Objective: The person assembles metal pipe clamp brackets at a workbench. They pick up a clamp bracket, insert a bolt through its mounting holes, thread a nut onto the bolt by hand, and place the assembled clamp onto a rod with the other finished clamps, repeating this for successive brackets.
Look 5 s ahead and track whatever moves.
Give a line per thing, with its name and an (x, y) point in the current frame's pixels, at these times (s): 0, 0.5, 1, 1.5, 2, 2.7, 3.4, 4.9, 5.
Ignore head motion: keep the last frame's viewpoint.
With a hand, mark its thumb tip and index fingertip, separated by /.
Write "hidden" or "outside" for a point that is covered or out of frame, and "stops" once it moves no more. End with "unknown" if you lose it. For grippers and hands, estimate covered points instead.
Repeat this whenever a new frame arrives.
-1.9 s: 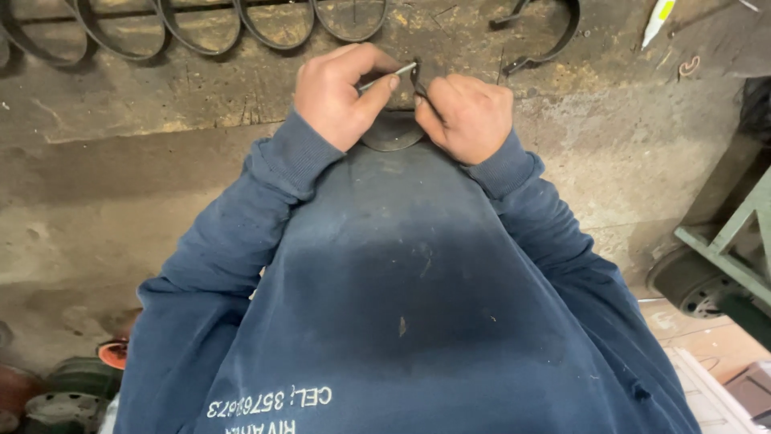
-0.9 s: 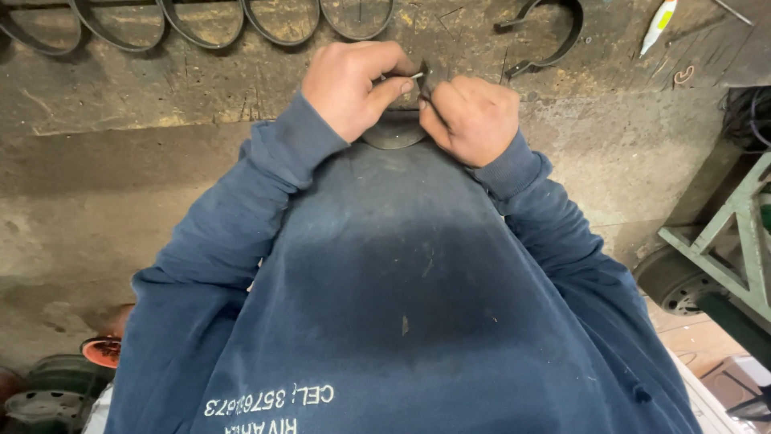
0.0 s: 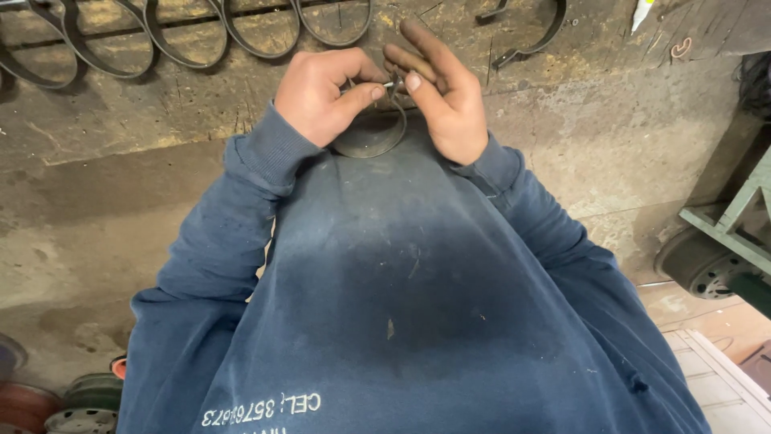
long silver bolt: (378, 86) (374, 88) (375, 88) (378, 88) (380, 90) (379, 94) (376, 98) (388, 102) (388, 100)
left hand: (380, 89)/(379, 78) (380, 90)/(377, 81) (380, 90)/(377, 82) (380, 90)/(378, 81) (380, 94)/(378, 82) (380, 96)/(375, 87) (379, 100)/(372, 91) stops
right hand: (412, 80)/(412, 30) (407, 89)/(405, 27) (406, 91)/(416, 31) (409, 89)/(434, 13) (410, 92)/(410, 77) (406, 95)/(405, 78) (405, 85)/(409, 93) (396, 144)/(402, 85) (404, 142)/(410, 81)

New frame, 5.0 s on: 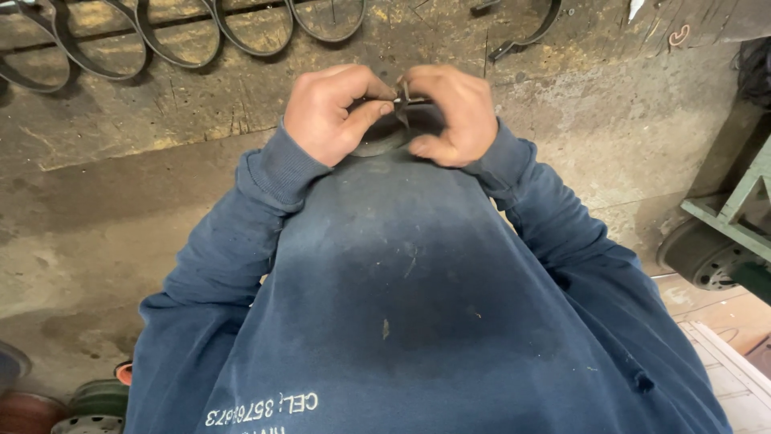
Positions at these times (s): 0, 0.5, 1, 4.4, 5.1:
black metal pipe clamp: (379, 127) (381, 126) (389, 114) hidden hidden
black metal pipe clamp: (525, 16) (525, 16) (525, 16) outside outside
long silver bolt: (396, 100) (399, 101) (386, 78) hidden hidden
left hand: (386, 105)/(385, 95) (387, 104)/(383, 96) (333, 105)/(335, 72) outside outside
right hand: (413, 141)/(417, 81) (395, 147)/(412, 86) (408, 107)/(416, 75) (534, 7)/outside (539, 15)/outside

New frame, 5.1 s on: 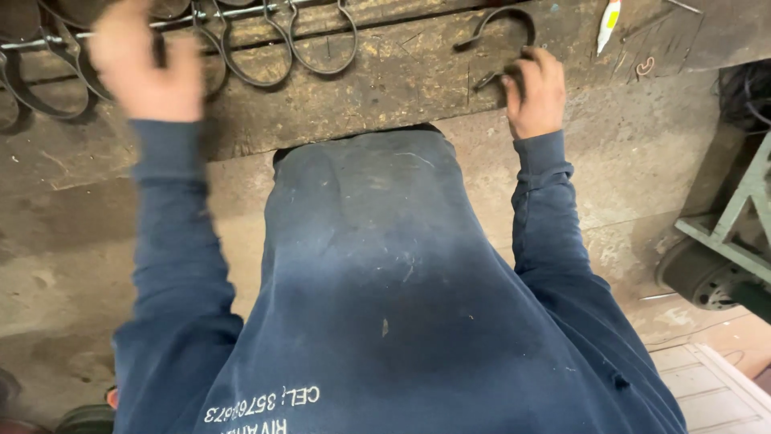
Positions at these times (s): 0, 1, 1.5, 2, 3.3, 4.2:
black metal pipe clamp: (502, 42) (435, 93) (427, 98) (409, 92) (395, 104) (395, 104)
long silver bolt: hidden outside hidden hidden (307, 146) (307, 119)
left hand: (174, 52)/(147, 1) outside unknown
right hand: (507, 78)/(516, 63) (461, 94)/(465, 82) (432, 108)/(441, 95) (418, 106)/(423, 94) (330, 141)/(338, 133) (419, 98)/(416, 96)

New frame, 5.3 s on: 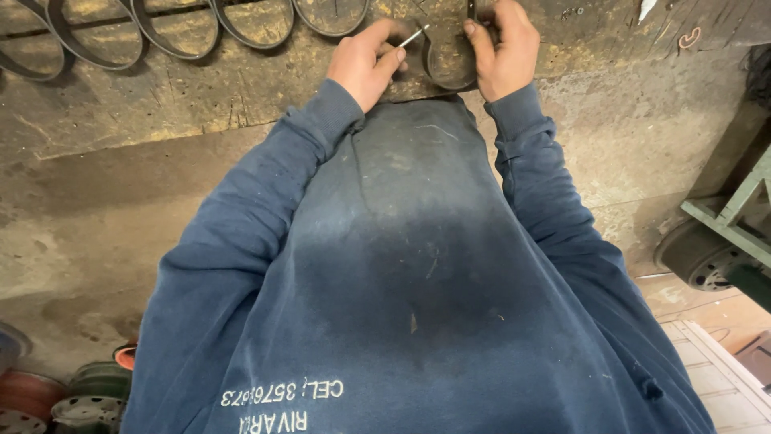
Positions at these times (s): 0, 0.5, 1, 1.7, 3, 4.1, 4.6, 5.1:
black metal pipe clamp: (452, 53) (424, 82) (415, 92) (411, 92) (388, 88) (394, 89) stops
long silver bolt: (408, 40) (402, 60) (410, 61) (412, 59) (395, 56) (386, 63) (407, 66) (400, 66)
left hand: (401, 50)/(403, 26) (407, 65)/(400, 60) (412, 64)/(408, 63) (412, 62)/(406, 64) (397, 60)/(393, 55) (364, 90)/(371, 58) (369, 89)/(378, 69) (365, 91)/(373, 72)
right hand: (472, 22)/(485, 14) (437, 55)/(449, 48) (427, 68)/(436, 60) (426, 67)/(435, 59) (414, 58)/(410, 49) (412, 56)/(416, 62) (422, 66)/(410, 35) (416, 64)/(409, 42)

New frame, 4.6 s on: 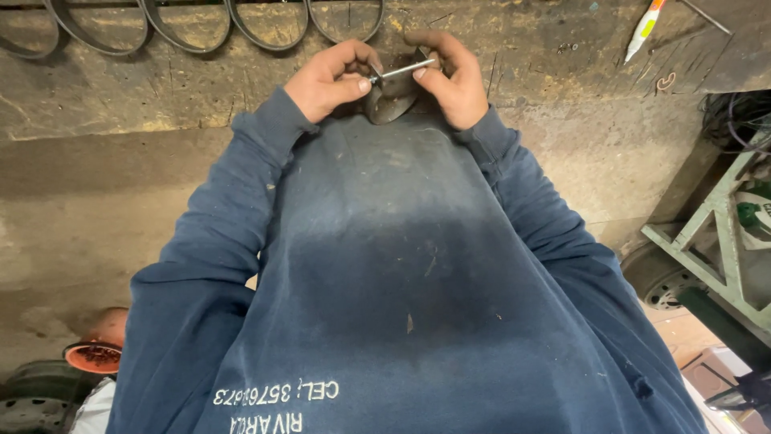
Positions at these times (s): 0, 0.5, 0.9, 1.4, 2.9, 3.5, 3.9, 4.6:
black metal pipe clamp: (393, 92) (392, 93) (390, 95) (391, 92) (493, 100) (479, 137) (485, 149) (457, 126)
long silver bolt: (404, 70) (398, 69) (392, 69) (392, 67) (391, 31) stops
left hand: (368, 87)/(377, 68) (363, 89)/(373, 71) (354, 91)/(367, 73) (377, 99)/(379, 63) (542, 323)/(587, 322) (472, 407)/(479, 403) (489, 425)/(473, 433) (475, 128)/(452, 122)
right hand: (422, 70)/(412, 40) (415, 68)/(409, 46) (409, 66)/(404, 44) (414, 55)/(409, 49) (496, 111)/(519, 104) (480, 151)/(493, 160) (476, 156)/(487, 160) (446, 135)/(442, 138)

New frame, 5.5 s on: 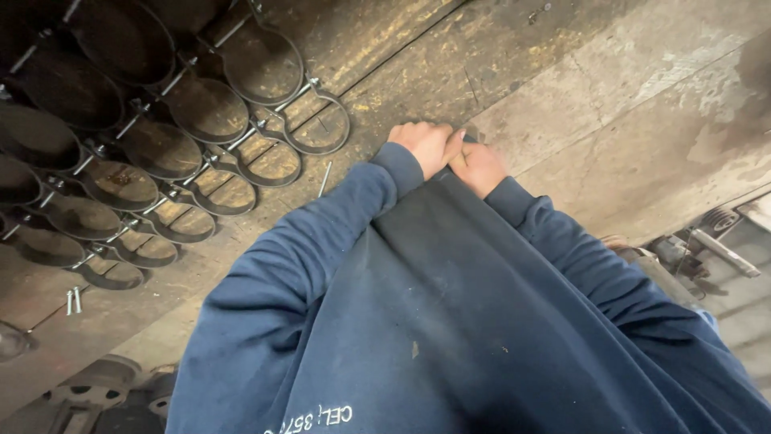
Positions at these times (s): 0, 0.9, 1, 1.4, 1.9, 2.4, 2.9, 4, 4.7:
black metal pipe clamp: (465, 140) (437, 146) (437, 145) (436, 139) (439, 137) (442, 138) (441, 136) (441, 120) (442, 123)
long silver bolt: (325, 178) (325, 178) (325, 178) (325, 178) (325, 178) (325, 178) (325, 178) (366, 154) (390, 153)
left hand: (461, 135)/(443, 147) (404, 152)/(396, 132) (411, 150)/(401, 131) (413, 144)/(395, 113) (408, 142)/(399, 110) (410, 142)/(402, 128) (414, 139)/(402, 125) (362, 161)/(355, 158) (378, 158)/(379, 150)
right hand: (447, 143)/(451, 162) (478, 96)/(466, 149) (479, 85)/(464, 141) (437, 122)/(438, 111) (443, 90)/(464, 107) (444, 92)/(464, 94) (439, 81)/(462, 76) (461, 101)/(467, 102) (462, 104)/(471, 105)

